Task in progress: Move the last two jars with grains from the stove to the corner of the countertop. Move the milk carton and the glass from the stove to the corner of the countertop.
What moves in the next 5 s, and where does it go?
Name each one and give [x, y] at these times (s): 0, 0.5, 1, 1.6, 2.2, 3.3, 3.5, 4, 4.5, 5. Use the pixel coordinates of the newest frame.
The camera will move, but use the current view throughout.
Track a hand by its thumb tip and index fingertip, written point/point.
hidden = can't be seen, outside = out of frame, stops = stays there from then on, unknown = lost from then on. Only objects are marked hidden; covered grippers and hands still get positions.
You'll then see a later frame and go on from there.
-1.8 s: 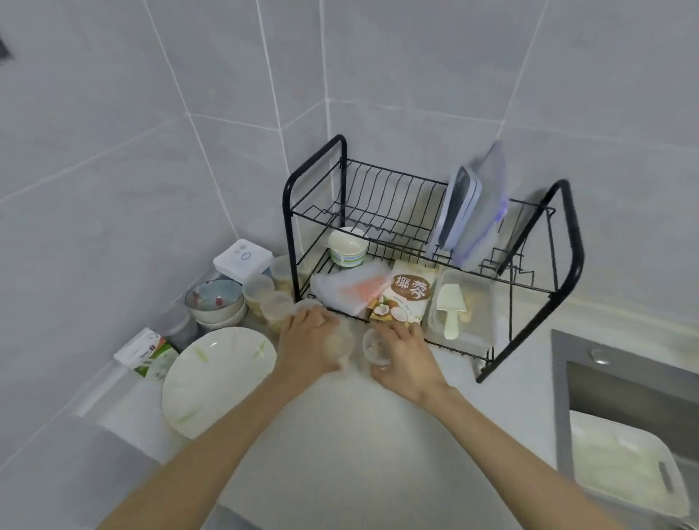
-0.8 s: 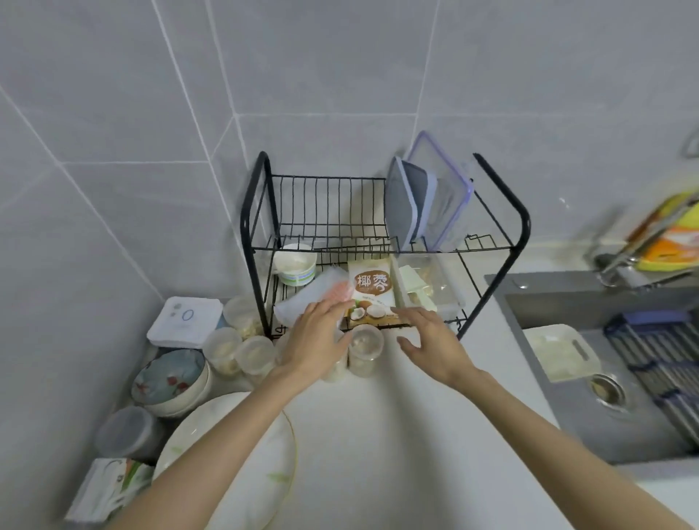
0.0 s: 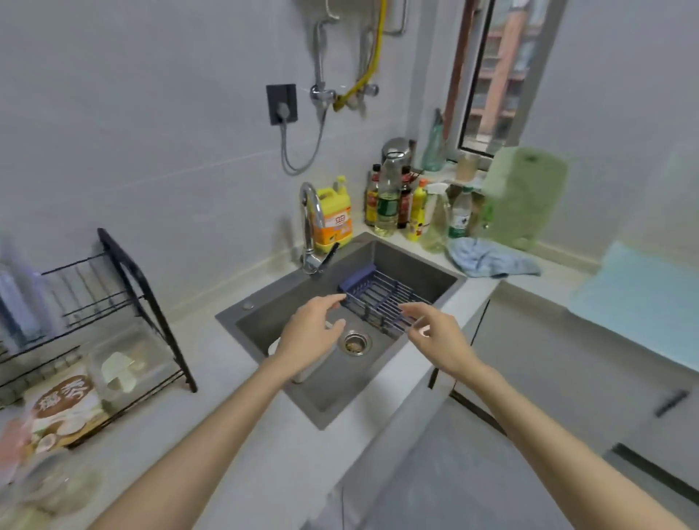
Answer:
left hand: [343, 318]/[345, 290] [602, 287]/[604, 265] outside outside outside outside outside outside outside outside
right hand: [408, 329]/[399, 309] [680, 325]/[671, 301] outside outside outside outside outside outside outside outside

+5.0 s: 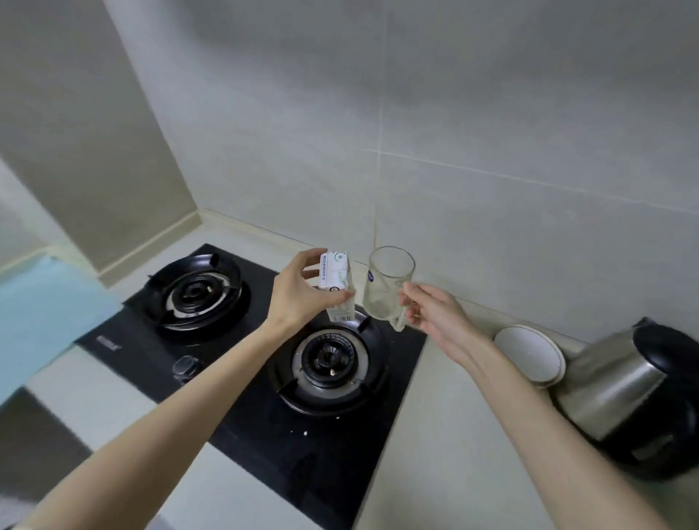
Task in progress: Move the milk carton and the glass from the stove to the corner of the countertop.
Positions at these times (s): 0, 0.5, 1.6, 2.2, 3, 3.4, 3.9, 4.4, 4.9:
small white milk carton: [337, 285] outside hidden hidden hidden hidden hidden hidden hidden
clear glass mug: [388, 284] [87, 348] outside hidden hidden hidden hidden hidden hidden
left hand: [352, 294]/[328, 253] outside unknown
right hand: [402, 286]/[396, 294] [94, 338]/[83, 354] unknown

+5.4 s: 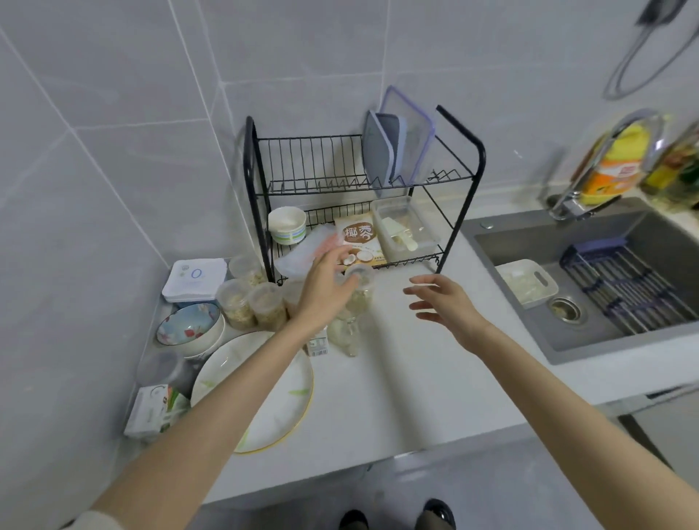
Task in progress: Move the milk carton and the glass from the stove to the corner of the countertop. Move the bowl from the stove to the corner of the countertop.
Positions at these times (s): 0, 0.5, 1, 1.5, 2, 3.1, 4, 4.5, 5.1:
left hand: [356, 275]/[351, 247] [575, 256]/[579, 230] outside outside unknown
right hand: [414, 288]/[411, 282] [633, 285]/[628, 277] outside outside unknown

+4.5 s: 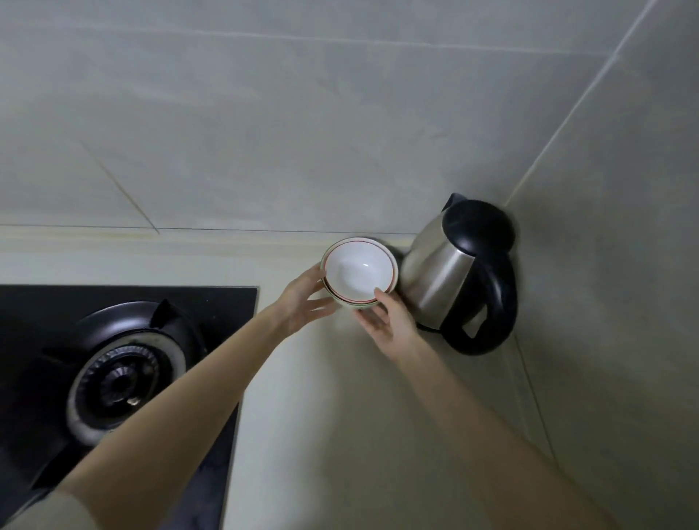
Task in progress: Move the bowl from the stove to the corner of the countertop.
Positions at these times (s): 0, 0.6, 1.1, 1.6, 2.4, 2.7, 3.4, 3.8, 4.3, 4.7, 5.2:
white bowl with red rim: [359, 272] [323, 285] [9, 408] hidden hidden hidden hidden hidden hidden hidden hidden
left hand: [331, 267]/[336, 267] [280, 290]/[290, 284] outside unknown
right hand: [367, 291]/[370, 284] [342, 309]/[343, 296] [85, 417]/[88, 385] unknown

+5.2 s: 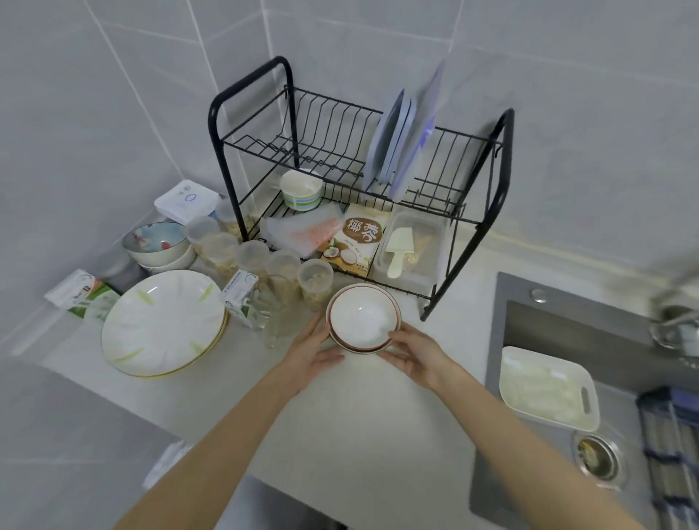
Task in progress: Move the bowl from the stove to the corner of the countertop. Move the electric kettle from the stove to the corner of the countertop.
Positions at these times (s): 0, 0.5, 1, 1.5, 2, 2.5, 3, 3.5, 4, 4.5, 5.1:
left hand: [338, 324]/[331, 311] [353, 389]/[361, 373] outside unknown
right hand: [385, 337]/[382, 321] [439, 420]/[432, 403] outside unknown

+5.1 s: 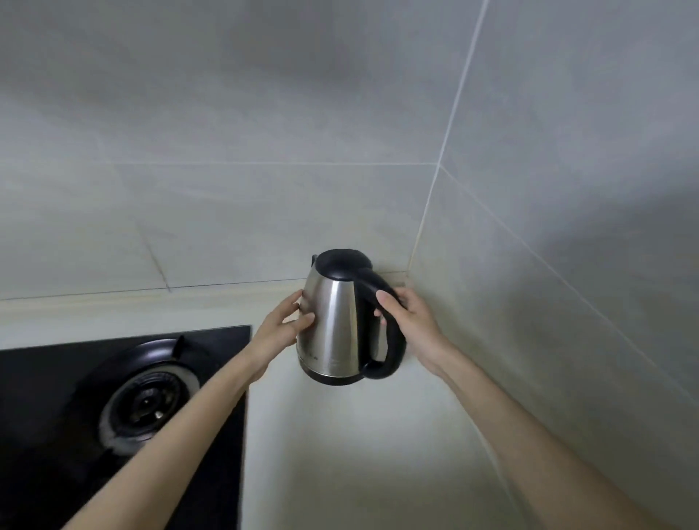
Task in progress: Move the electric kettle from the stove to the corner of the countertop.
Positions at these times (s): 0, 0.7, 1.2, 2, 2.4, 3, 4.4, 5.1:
steel electric kettle with black handle: [345, 317] outside hidden hidden hidden hidden hidden hidden
left hand: [313, 312]/[304, 286] outside unknown
right hand: [378, 293]/[378, 297] outside unknown

